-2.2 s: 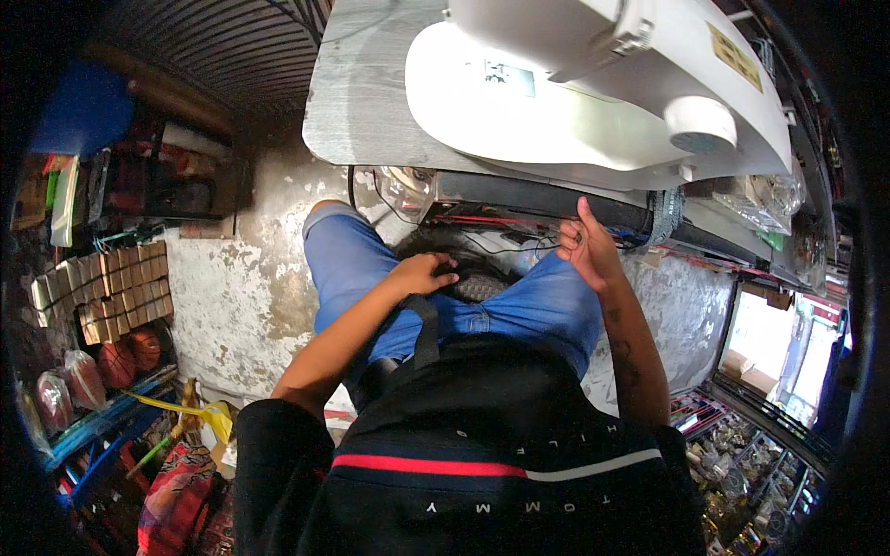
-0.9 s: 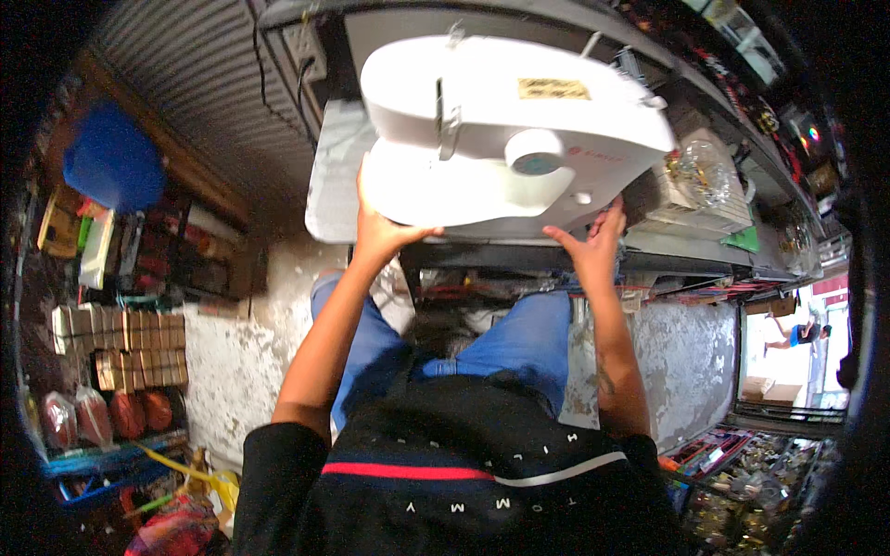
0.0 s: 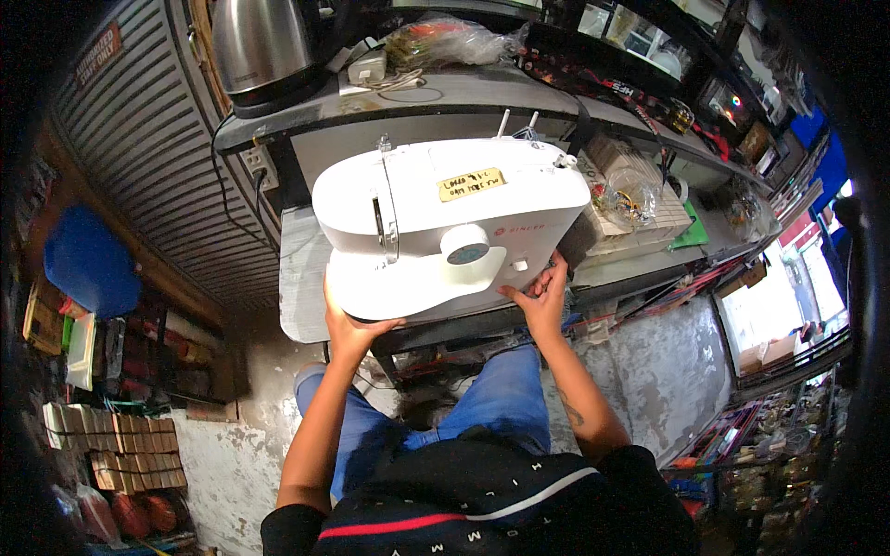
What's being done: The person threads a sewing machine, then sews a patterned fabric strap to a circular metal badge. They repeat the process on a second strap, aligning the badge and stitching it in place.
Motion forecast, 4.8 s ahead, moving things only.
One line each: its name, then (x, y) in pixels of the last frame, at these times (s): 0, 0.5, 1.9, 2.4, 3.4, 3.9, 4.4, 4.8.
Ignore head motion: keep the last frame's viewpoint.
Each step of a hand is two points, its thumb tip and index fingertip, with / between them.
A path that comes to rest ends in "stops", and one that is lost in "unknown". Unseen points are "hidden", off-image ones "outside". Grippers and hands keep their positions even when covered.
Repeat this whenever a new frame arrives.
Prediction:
white sewing machine extension tray: (399, 288) (359, 309) (315, 245) stops
bobbin with black thread: hidden hidden hidden (434, 380) (395, 403) (399, 388) (437, 379) (442, 376)
white hinged bobbin cover: hidden hidden (378, 284) (383, 303) stops
left hand: (404, 322)/(339, 266) (371, 331)/(315, 294) (354, 307)/(336, 285) (417, 393)/(411, 371) (389, 403)/(382, 389) (398, 397)/(391, 378) (419, 377)/(410, 351) (399, 299)/(379, 279)
right hand: (501, 290)/(547, 251) (505, 292)/(553, 256) (507, 321)/(510, 305) (439, 394)/(455, 338) (427, 383)/(422, 379) (430, 409)/(422, 368) (440, 373)/(431, 360) (452, 383)/(443, 372)

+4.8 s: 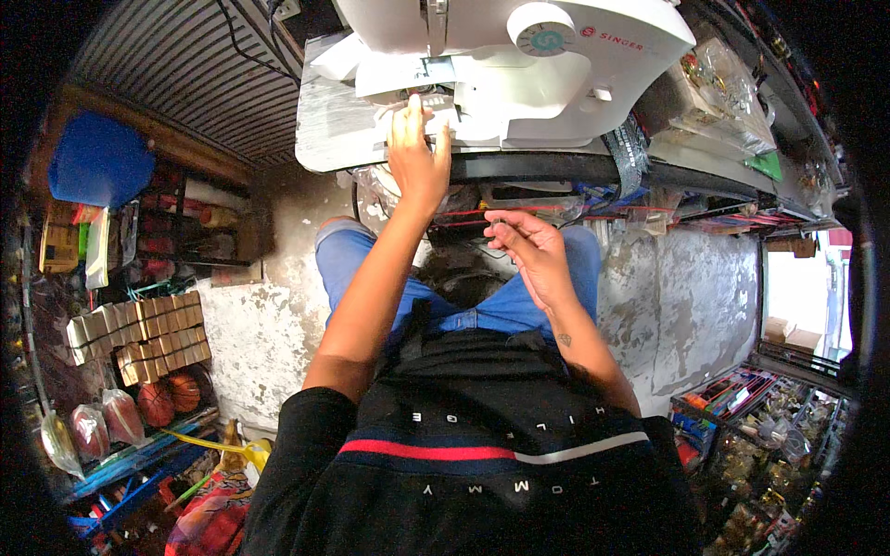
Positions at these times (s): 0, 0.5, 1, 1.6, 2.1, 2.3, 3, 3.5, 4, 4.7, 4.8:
bobbin with black thread: (488, 216) (497, 214) (472, 256) (462, 263) (465, 270) (463, 262) (435, 266) (431, 269) (459, 259) (508, 254) (498, 254)
silver metal bobbin case: hidden (425, 98) (444, 268) (447, 263) (432, 267) (428, 272) hidden hidden hidden (467, 273) (461, 272)
left hand: (442, 122)/(418, 96) (428, 109)/(420, 111) (431, 273)/(418, 261) (441, 286)/(435, 239) (435, 288)/(418, 240) (432, 293)/(405, 251) (428, 281)/(442, 250) (425, 284)/(446, 251) (463, 283)/(467, 237) (468, 300)/(467, 239) (461, 295)/(462, 237)
right hand: (499, 227)/(488, 213) (497, 223)/(488, 202) (473, 278)/(461, 232) (468, 290)/(474, 246) (462, 294)/(480, 254) (459, 282)/(479, 243) (460, 292)/(466, 247) (489, 259)/(487, 246) (476, 272)/(487, 254) (491, 267)/(525, 257) (483, 268)/(512, 259)

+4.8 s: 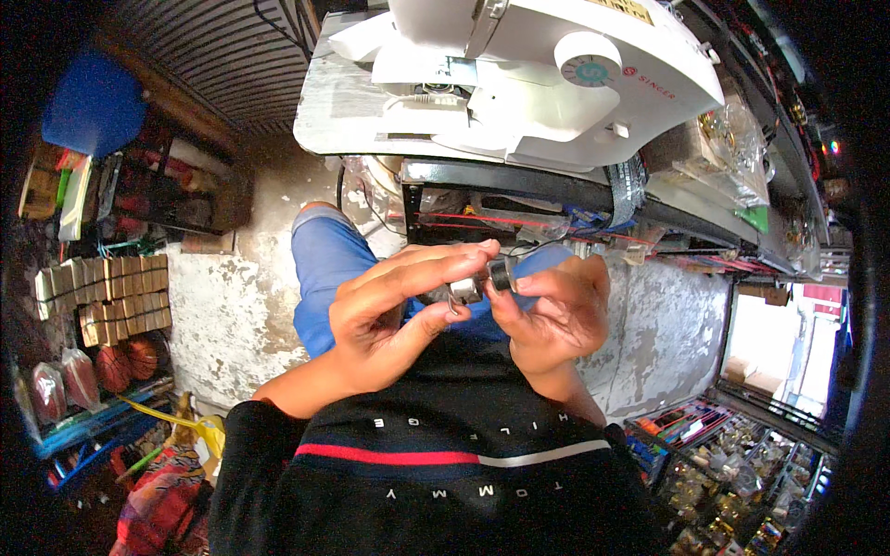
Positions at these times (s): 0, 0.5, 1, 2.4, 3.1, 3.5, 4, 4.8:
bobbin with black thread: (499, 275) (487, 277) (490, 282) (481, 311) (484, 318) (489, 292) (464, 291) (476, 277)
silver metal bobbin case: (464, 291) (460, 279) (460, 289) (456, 323) (464, 322) (441, 288) (424, 285) (456, 282)
left hand: (460, 314)/(472, 256) (455, 299)/(467, 234) (456, 307)/(476, 259) (452, 331)/(473, 297) (456, 334)/(474, 295) (451, 306)/(471, 276) (455, 302)/(462, 269) (456, 305)/(456, 239)
right hand: (481, 286)/(515, 283) (476, 291)/(507, 281) (484, 306)/(497, 266) (473, 325)/(507, 283) (476, 328)/(501, 302) (480, 302)/(512, 285) (460, 318)/(493, 279) (475, 299)/(499, 273)

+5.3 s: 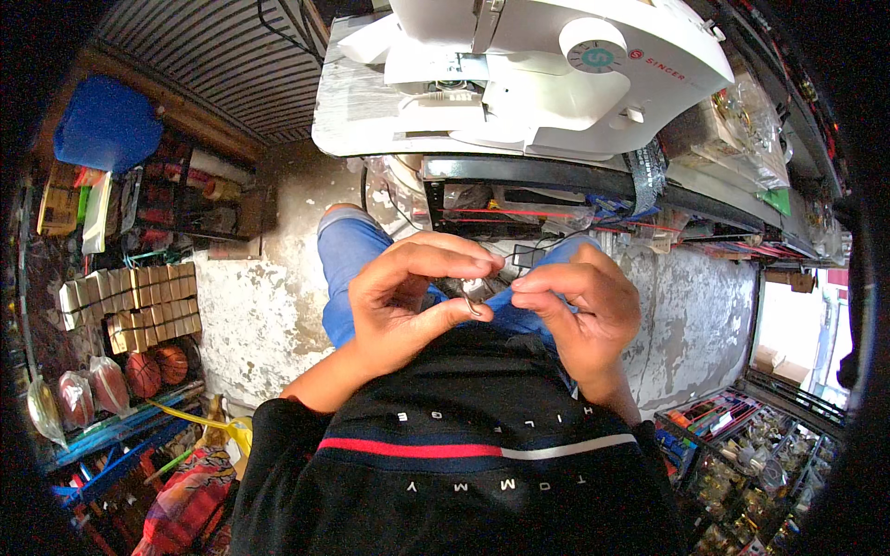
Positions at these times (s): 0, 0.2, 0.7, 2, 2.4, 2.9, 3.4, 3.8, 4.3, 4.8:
silver metal bobbin case: (476, 291) (478, 290) (478, 296) (492, 292) (434, 127) (444, 86) hidden hidden hidden hidden
left hand: (484, 315)/(474, 265) (487, 319)/(472, 265) (484, 320)/(479, 270) (499, 317)/(481, 278) (444, 127)/(439, 121) (434, 81)/(428, 81) stops
right hand: (504, 300)/(514, 279) (506, 312)/(511, 294) (502, 320)/(506, 307) (522, 288)/(520, 274) (388, 326)/(365, 290) (458, 324)/(449, 285) (456, 326)/(446, 289) (447, 333)/(440, 296) (443, 341)/(440, 308) (444, 338)/(440, 303)

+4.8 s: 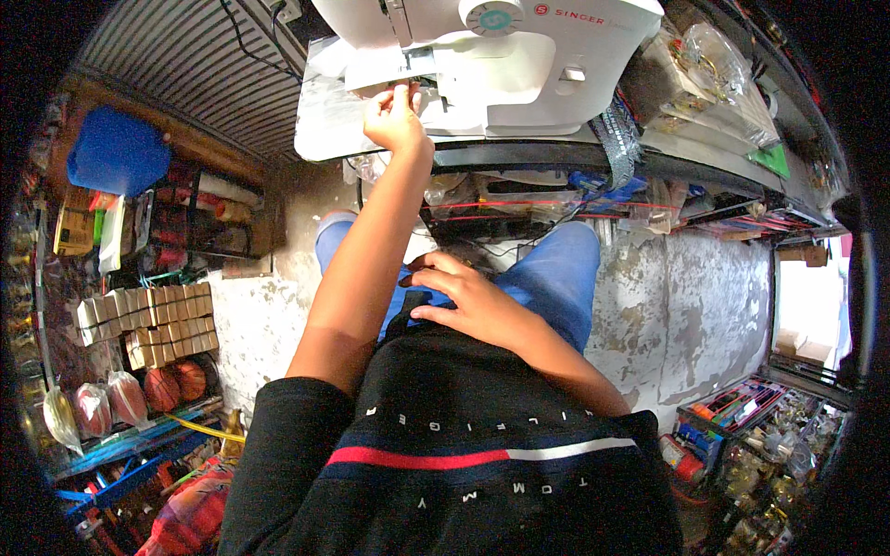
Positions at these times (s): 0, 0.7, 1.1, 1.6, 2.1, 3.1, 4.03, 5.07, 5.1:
left hand: (404, 86)/(395, 91) (408, 85)/(401, 90) (408, 87)/(404, 94) (388, 97)/(413, 95) (388, 117)/(404, 120) (330, 102)/(328, 105) (391, 24)/(403, 16) (360, 70)/(358, 73) (359, 74)/(355, 76)
right hand: (417, 317)/(412, 285) (414, 322)/(410, 292) (669, 67)/(677, 60) (670, 1)/(647, 12) (682, 23)/(662, 38) (684, 21)/(664, 27) (679, 18)/(656, 26) (689, 30)/(670, 28) (688, 30)/(671, 29)

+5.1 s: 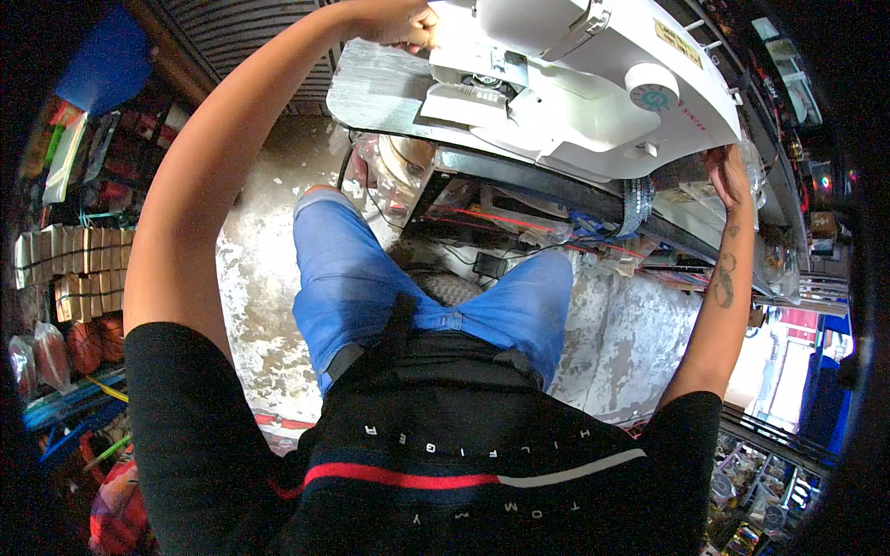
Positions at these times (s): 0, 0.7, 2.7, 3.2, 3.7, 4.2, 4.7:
left hand: (430, 48)/(420, 49) (463, 123)/(443, 107) (471, 89)/(458, 89) (474, 90)/(463, 90) (472, 81)/(464, 82) (443, 53)/(451, 60) (427, 42)/(434, 49)

